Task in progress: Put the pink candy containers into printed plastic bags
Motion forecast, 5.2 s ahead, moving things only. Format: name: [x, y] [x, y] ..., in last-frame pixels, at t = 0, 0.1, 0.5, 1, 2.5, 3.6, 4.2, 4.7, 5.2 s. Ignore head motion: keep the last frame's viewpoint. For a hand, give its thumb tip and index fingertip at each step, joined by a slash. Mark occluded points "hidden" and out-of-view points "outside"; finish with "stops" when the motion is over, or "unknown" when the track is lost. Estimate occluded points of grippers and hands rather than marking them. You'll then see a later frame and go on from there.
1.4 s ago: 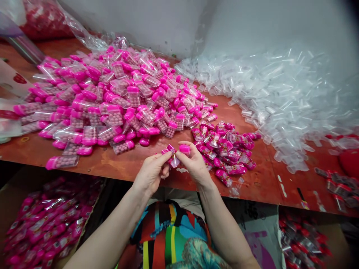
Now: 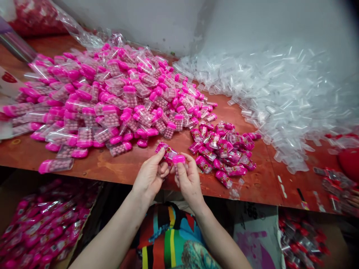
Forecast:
pink printed plastic bag: [165, 152] [167, 152] [168, 153] [172, 153] [173, 157] hidden hidden hidden hidden
pink-capped candy container: hidden hidden hidden hidden hidden [180, 124] [183, 158] [188, 161] [186, 169]
pink printed plastic bag: hidden hidden hidden hidden hidden [160, 164] [169, 159] [172, 162] [166, 160]
left hand: [168, 149]/[165, 159] [169, 149]/[166, 160] [169, 150]/[165, 159] [172, 151]/[173, 164] [181, 162]/[180, 172] [157, 173]/[163, 165] [169, 166]/[168, 161] [175, 165]/[171, 175] [168, 156]/[161, 166]
right hand: [179, 163]/[179, 156] [178, 165]/[178, 158] [184, 162]/[186, 154] [181, 165]/[181, 156] [183, 164]/[182, 154] [179, 125]/[183, 120] [173, 161]/[178, 152] [177, 163]/[180, 154] [186, 164]/[185, 162]

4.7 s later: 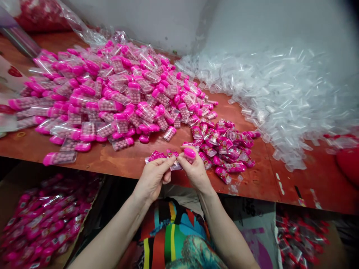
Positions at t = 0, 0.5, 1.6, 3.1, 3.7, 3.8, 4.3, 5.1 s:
pink-capped candy container: [189, 155] [187, 163] [179, 164] [179, 162] hidden hidden hidden hidden
pink-capped candy container: [169, 133] [169, 133] [169, 133] [169, 133] [168, 132] [170, 130] [180, 157] [194, 163]
pink printed plastic bag: hidden hidden hidden hidden [157, 159] [157, 159] [165, 154] [175, 159]
left hand: [176, 158]/[173, 168] [169, 150]/[162, 159] [177, 155]/[173, 167] [184, 163]/[184, 180] [162, 167]/[167, 160] [162, 167]/[168, 161] [165, 163]/[168, 154] [182, 160]/[174, 171]
right hand: [178, 157]/[181, 149] [187, 157]/[186, 156] [180, 169]/[178, 155] [182, 168]/[180, 154] [168, 131]/[177, 123] [166, 132]/[175, 121] [173, 158]/[179, 153] [183, 161]/[187, 159]

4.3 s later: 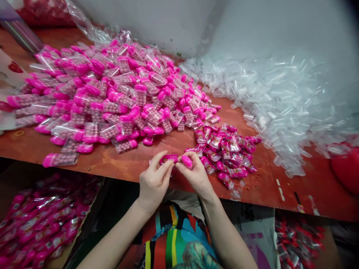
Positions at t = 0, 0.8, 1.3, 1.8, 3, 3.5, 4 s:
pink-capped candy container: [187, 162] [202, 170] [203, 175] [192, 173] [192, 178] [189, 177] [190, 175]
pink printed plastic bag: [171, 158] [181, 164] [179, 162] stops
left hand: [171, 168]/[174, 159] [188, 165]/[180, 176] [182, 161]/[175, 173] [182, 161]/[177, 181] [181, 162]/[175, 178] [188, 167]/[184, 179] [188, 165]/[184, 178]
right hand: [179, 163]/[185, 158] [189, 167]/[193, 164] [198, 168]/[196, 170] [189, 172]/[189, 162] [195, 169]/[185, 162] [189, 175]/[187, 160] [192, 177]/[185, 163]

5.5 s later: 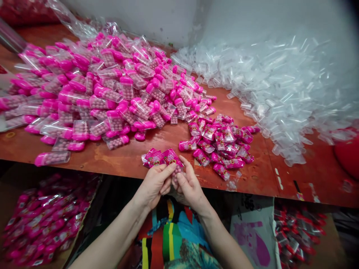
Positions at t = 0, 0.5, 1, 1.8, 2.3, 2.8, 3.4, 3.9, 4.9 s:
pink printed plastic bag: hidden hidden [154, 157] [157, 152] [151, 152] [158, 136] [141, 130] [141, 134] [162, 142]
pink-capped candy container: hidden hidden hidden hidden hidden hidden [156, 117] [168, 137] [179, 154]
left hand: [178, 165]/[175, 177] [182, 169]/[180, 181] [149, 168]/[150, 161] [158, 159]/[154, 168] [148, 153]/[145, 163] [162, 139]/[158, 152] [143, 132]/[140, 140] [143, 137]/[137, 145] [165, 146]/[162, 154]
right hand: [179, 173]/[180, 157] [182, 166]/[176, 160] [160, 170]/[158, 155] [163, 156]/[163, 147] [165, 152]/[166, 142] [166, 141]/[164, 134] [154, 119]/[156, 114] [171, 136]/[167, 135] [179, 163]/[180, 147]

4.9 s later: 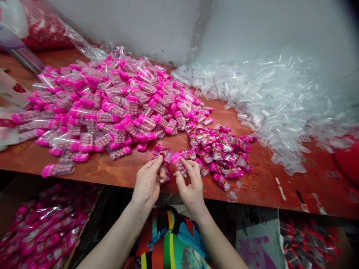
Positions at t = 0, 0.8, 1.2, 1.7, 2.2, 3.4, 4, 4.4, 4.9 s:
pink printed plastic bag: [163, 153] [164, 157] [163, 159] [169, 162] [171, 167] hidden hidden hidden hidden
pink-capped candy container: [179, 164] [174, 171] [173, 172] [174, 170] [174, 170] hidden hidden hidden hidden
pink printed plastic bag: hidden hidden hidden hidden hidden [164, 159] [166, 157] [165, 149] [156, 146]
left hand: [166, 157]/[162, 165] [172, 163]/[171, 175] [171, 163]/[166, 179] [176, 172]/[175, 186] [179, 172]/[178, 182] [163, 171]/[161, 172] [167, 159]/[167, 162] [170, 151]/[166, 159] [158, 147]/[153, 158]
right hand: [179, 173]/[180, 158] [178, 179]/[176, 165] [171, 180]/[177, 161] [178, 173]/[178, 159] [175, 177]/[174, 166] [167, 161]/[168, 164] [170, 156]/[167, 160] [171, 148]/[169, 158] [173, 137]/[174, 144]

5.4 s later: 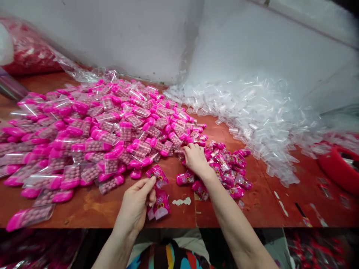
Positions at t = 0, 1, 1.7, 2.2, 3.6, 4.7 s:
pink printed plastic bag: [158, 176] [168, 187] [170, 190] [168, 192] hidden hidden
pink-capped candy container: [186, 153] [179, 202] [181, 210] [181, 215] hidden hidden
left hand: [158, 177]/[155, 186] [169, 191]/[171, 191] [169, 193]/[169, 200] [179, 198]/[177, 215] [160, 204]/[163, 191] [154, 212]/[158, 198]
right hand: [185, 152]/[182, 151] [179, 207]/[178, 195] [180, 207]/[182, 204] [178, 208]/[177, 206] [205, 163]/[203, 155] [177, 181]/[179, 171]

